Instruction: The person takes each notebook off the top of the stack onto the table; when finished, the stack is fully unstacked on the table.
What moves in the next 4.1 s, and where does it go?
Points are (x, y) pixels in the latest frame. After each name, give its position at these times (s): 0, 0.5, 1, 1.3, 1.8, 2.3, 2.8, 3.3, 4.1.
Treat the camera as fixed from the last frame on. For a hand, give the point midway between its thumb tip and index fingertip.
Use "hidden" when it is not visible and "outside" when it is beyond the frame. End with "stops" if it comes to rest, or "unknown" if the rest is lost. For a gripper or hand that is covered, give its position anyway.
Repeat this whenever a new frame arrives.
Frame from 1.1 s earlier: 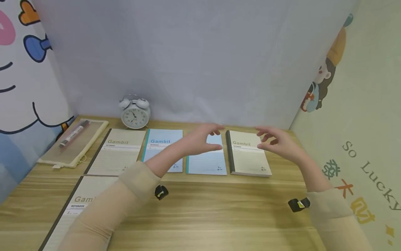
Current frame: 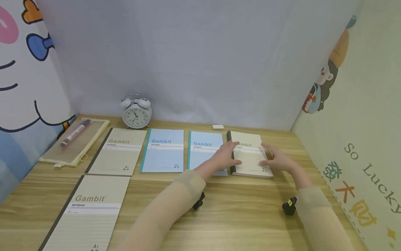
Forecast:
beige Gambit notebook: (249, 153) (249, 153) (249, 153) (251, 151) (252, 148) (250, 141) (243, 137) (226, 134) (187, 166)
left hand: (236, 150) (233, 152) (234, 152) (234, 148) (231, 142) (229, 134) (224, 128) (205, 125) (167, 150)
right hand: (254, 151) (253, 153) (253, 152) (255, 148) (258, 142) (257, 138) (249, 136) (239, 132) (204, 155)

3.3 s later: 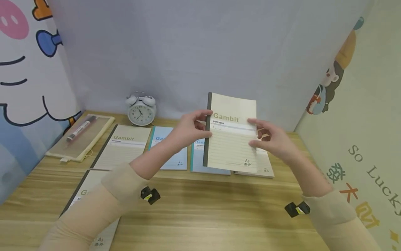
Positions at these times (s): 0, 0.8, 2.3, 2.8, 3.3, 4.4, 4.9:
beige Gambit notebook: (231, 132) (192, 164) (157, 208) stops
left hand: (210, 123) (171, 148) (145, 191) (154, 171) (182, 152) (230, 151) (233, 153)
right hand: (243, 131) (208, 154) (176, 193) (189, 176) (226, 149) (257, 148) (256, 152)

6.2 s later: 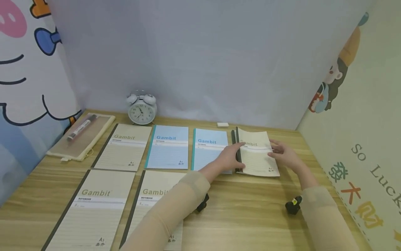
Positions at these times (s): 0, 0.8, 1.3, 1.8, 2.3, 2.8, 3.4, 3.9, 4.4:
beige Gambit notebook: (257, 152) (258, 147) (254, 144) (247, 142) (237, 152) (226, 175) (216, 204) (214, 209) (213, 210)
left hand: (240, 152) (232, 144) (228, 137) (223, 133) (214, 140) (205, 158) (198, 181) (195, 190) (196, 189)
right hand: (262, 144) (265, 135) (261, 133) (255, 133) (246, 143) (236, 161) (227, 187) (224, 194) (224, 194)

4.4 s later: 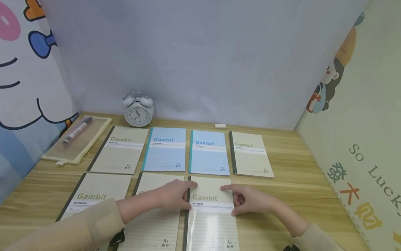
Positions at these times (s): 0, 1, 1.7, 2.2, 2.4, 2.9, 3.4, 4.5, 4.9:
beige Gambit notebook: (251, 154) (251, 154) (251, 154) (251, 154) (251, 154) (251, 154) (254, 153) (261, 150) (266, 156)
left hand: (193, 191) (221, 155) (233, 151) (232, 154) (232, 155) (232, 154) (235, 152) (235, 141) (239, 143)
right hand: (222, 196) (249, 157) (256, 146) (256, 150) (256, 150) (257, 146) (258, 145) (269, 140) (273, 145)

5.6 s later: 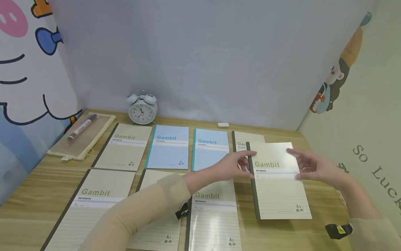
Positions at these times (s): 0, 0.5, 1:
beige Gambit notebook: (278, 179) (274, 199) (270, 214)
left hand: (250, 162) (246, 180) (243, 195)
right hand: (283, 161) (278, 177) (272, 191)

